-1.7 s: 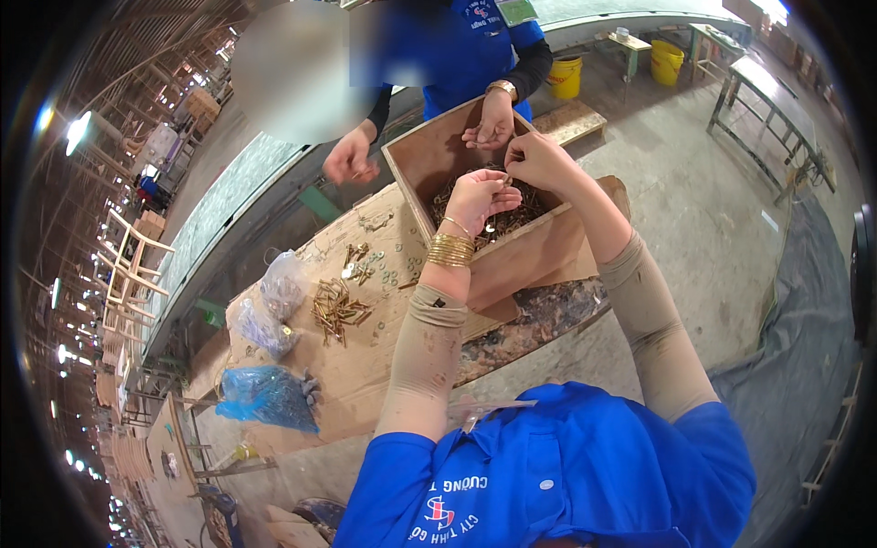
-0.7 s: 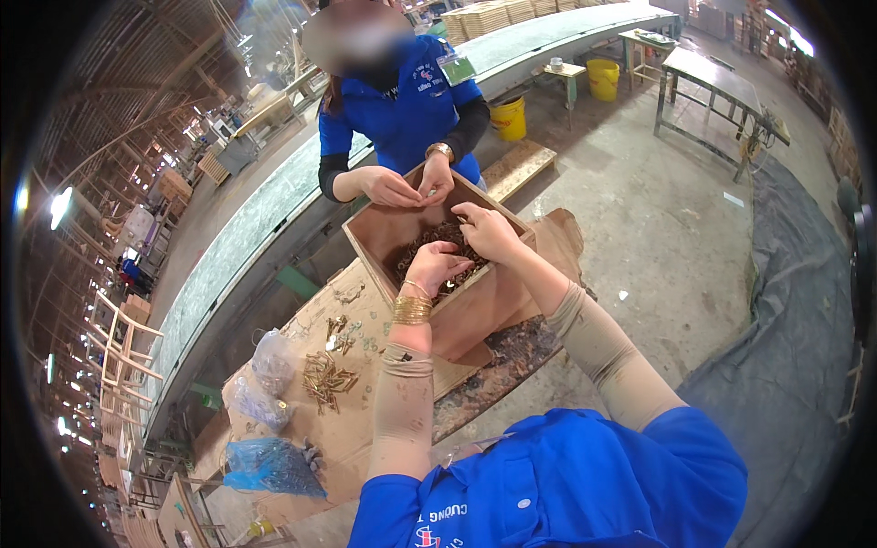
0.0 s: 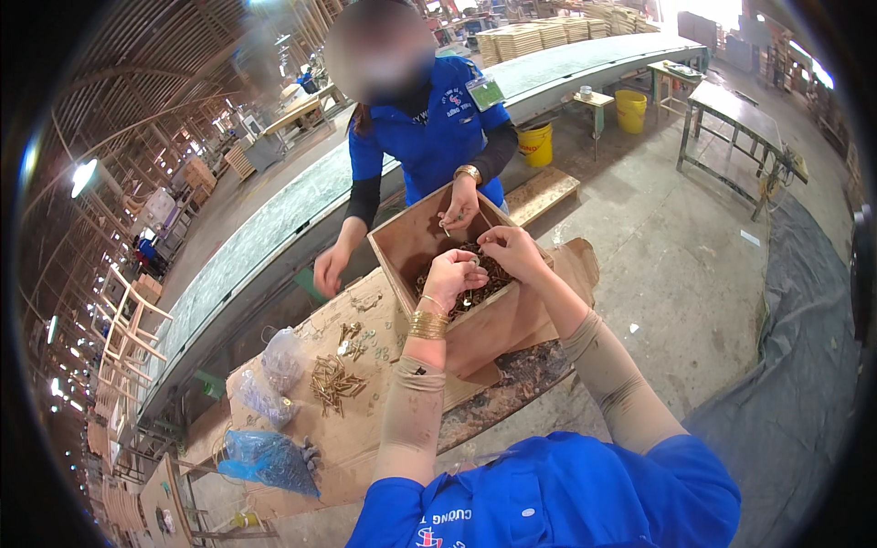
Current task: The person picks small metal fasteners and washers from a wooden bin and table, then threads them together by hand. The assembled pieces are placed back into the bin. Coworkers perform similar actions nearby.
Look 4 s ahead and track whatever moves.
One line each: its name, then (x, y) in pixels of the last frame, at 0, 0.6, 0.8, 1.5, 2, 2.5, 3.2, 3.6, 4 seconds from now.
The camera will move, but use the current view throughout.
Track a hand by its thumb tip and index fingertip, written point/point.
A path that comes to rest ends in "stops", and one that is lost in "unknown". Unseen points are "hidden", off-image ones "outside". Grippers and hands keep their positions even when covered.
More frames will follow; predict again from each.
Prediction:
left hand: (474, 260)/(476, 254) (476, 260)/(481, 255) (480, 263)/(485, 259) (407, 284)/(403, 261) (401, 441)/(404, 435) (364, 419)/(366, 414) (367, 384)/(375, 378) (370, 391)/(374, 386) (371, 395)/(375, 390)
right hand: (486, 245)/(485, 241) (487, 242)/(488, 245) (481, 254)/(484, 255) (506, 226)/(501, 226) (370, 347)/(361, 338) (384, 344)/(373, 338) (379, 359)/(379, 359) (397, 365)/(397, 358) (386, 366)/(382, 362)

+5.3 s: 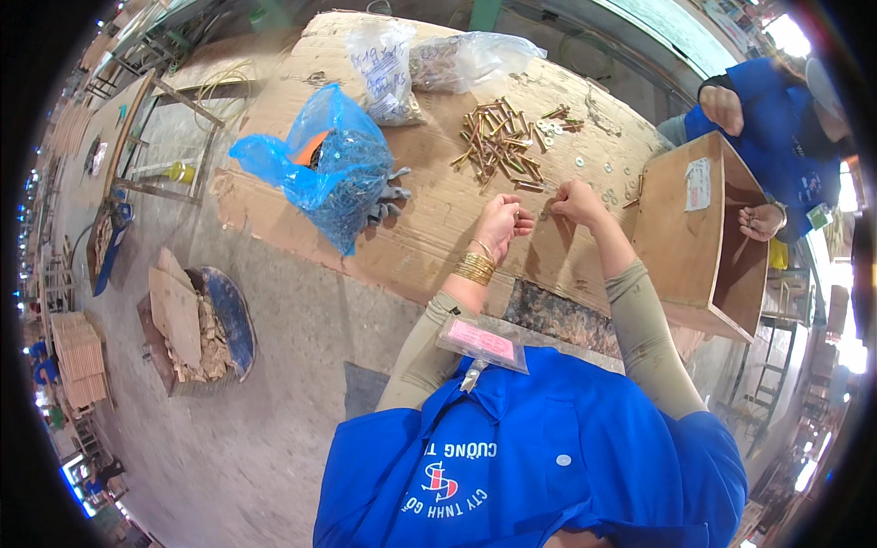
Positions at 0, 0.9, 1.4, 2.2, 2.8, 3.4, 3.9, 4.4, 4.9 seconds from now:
handful of metal washers: hidden (512, 228) (507, 217) (506, 214) (505, 211) (547, 213) (591, 229) hidden hidden
handful of brass bolts: hidden hidden hidden (559, 149) (561, 160) (578, 204) (637, 224) (741, 261) (775, 305)
left hand: (517, 204)/(522, 201) (514, 215)/(519, 209) (508, 202)/(516, 203) (509, 229)/(510, 225) (504, 208)/(505, 204) (544, 210)/(547, 208) (588, 226)/(592, 223) (708, 254)/(709, 252) (756, 290)/(755, 290)
right hand: (554, 210)/(562, 201) (546, 220)/(551, 215) (531, 215)/(537, 214) (552, 166)/(554, 165) (553, 176)/(553, 175) (581, 200)/(577, 193) (630, 224)/(626, 225) (739, 264)/(743, 253) (772, 309)/(773, 300)

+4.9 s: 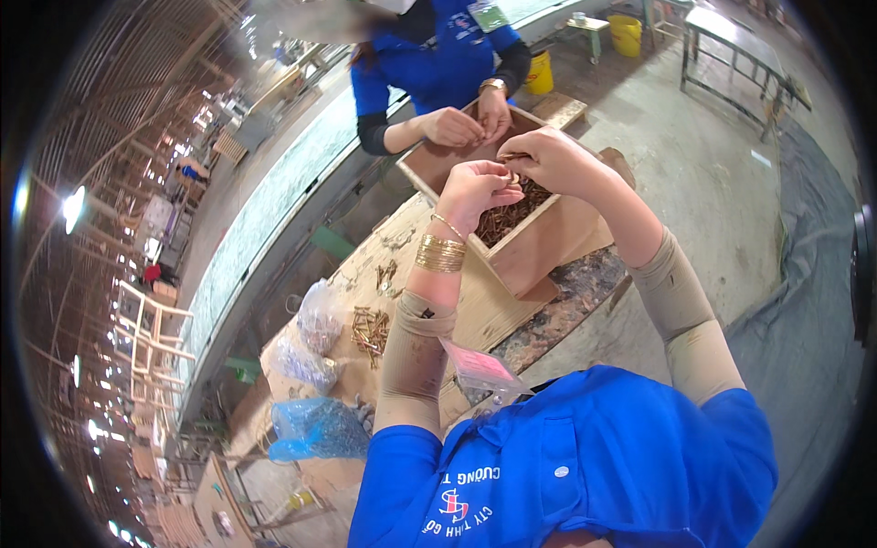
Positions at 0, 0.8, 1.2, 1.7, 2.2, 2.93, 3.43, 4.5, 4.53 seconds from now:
handful of brass bolts: (514, 156) (535, 144) (542, 153) (553, 135) (524, 157) (523, 140) (510, 157) (519, 155) (518, 157)
left hand: (506, 176)/(511, 173) (519, 163)/(525, 169) (510, 151)/(517, 153) (512, 167)/(514, 159) (508, 176)/(511, 173) (510, 175)/(513, 171) (508, 181)/(510, 176) (496, 174)/(497, 172) (495, 174)/(497, 172)
right hand: (513, 165)/(510, 157) (532, 154)/(524, 154) (539, 133)/(535, 138) (545, 131)/(544, 138) (526, 147)/(534, 154) (511, 151)/(523, 157) (503, 168)/(517, 171) (510, 168)/(513, 168) (510, 169)/(513, 169)

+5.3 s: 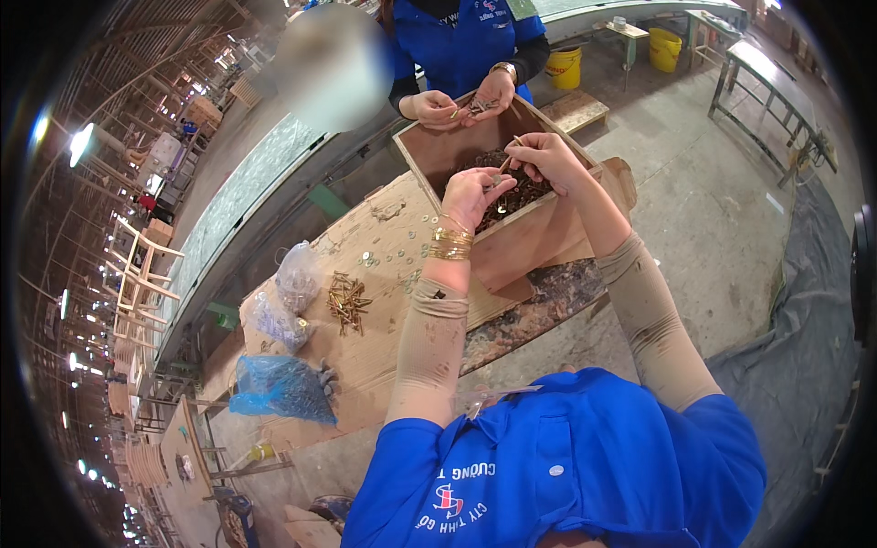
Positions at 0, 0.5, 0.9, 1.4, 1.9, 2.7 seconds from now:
right hand: (511, 147)/(512, 155) (508, 155)/(512, 164) (499, 171)/(501, 172) (507, 154)/(504, 157) stops

